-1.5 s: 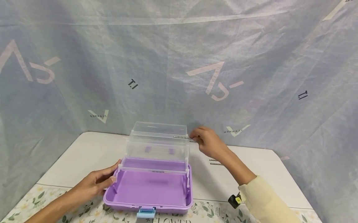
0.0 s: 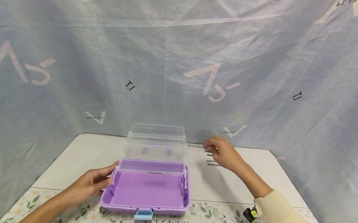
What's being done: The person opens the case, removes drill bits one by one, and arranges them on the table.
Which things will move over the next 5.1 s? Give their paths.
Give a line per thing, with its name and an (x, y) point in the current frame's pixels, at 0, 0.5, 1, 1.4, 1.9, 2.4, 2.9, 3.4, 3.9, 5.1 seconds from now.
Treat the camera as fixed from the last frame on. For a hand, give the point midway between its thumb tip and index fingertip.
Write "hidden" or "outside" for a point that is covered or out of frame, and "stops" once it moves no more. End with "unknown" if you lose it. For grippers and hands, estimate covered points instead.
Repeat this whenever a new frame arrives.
silver drill bit: (197, 146) (205, 155) (211, 163) (214, 167) (217, 168) stops
right hand: (207, 149) (214, 157) (219, 165) (222, 170) (225, 171) (225, 171) (225, 171) (223, 166) (210, 160) (177, 164)

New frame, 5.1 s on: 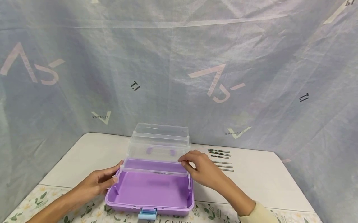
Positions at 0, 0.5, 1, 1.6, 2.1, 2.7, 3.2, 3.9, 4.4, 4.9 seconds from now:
dark twist drill bit: (162, 173) (162, 173) (161, 169) (161, 167) (162, 166) (165, 164) (175, 159) (187, 159) (195, 161) (201, 163)
right hand: (181, 164) (169, 173) (167, 170) (170, 167) (171, 166) (174, 165) (184, 160) (196, 161) (203, 164) (208, 166)

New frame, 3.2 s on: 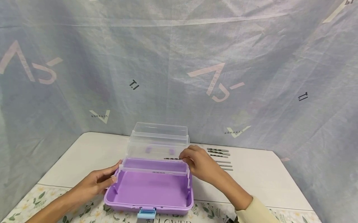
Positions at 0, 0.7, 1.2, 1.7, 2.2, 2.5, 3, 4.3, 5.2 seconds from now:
dark twist drill bit: (174, 159) (186, 158) (194, 161) (200, 162) (210, 169) (214, 171) (221, 172) stops
right hand: (183, 160) (195, 160) (202, 164) (208, 165) (216, 172) (220, 174) (227, 176) (227, 175) (220, 164)

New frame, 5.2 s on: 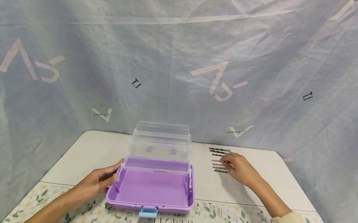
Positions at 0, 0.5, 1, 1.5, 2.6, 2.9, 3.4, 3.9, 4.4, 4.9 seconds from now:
short dark twist drill bit: (162, 170) (162, 170) (162, 170) (162, 170) (164, 166) (164, 163) (164, 164) (166, 162) (174, 156) (187, 155)
right hand: (222, 164) (207, 159) (188, 162) (174, 171) (171, 166) (172, 166) (172, 165) (173, 162) (182, 159) (195, 158)

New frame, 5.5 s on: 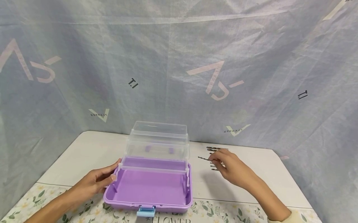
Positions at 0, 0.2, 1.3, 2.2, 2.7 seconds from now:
short dark twist drill bit: (206, 159) (211, 164) (220, 173) stops
right hand: (212, 163) (216, 168) (225, 176) stops

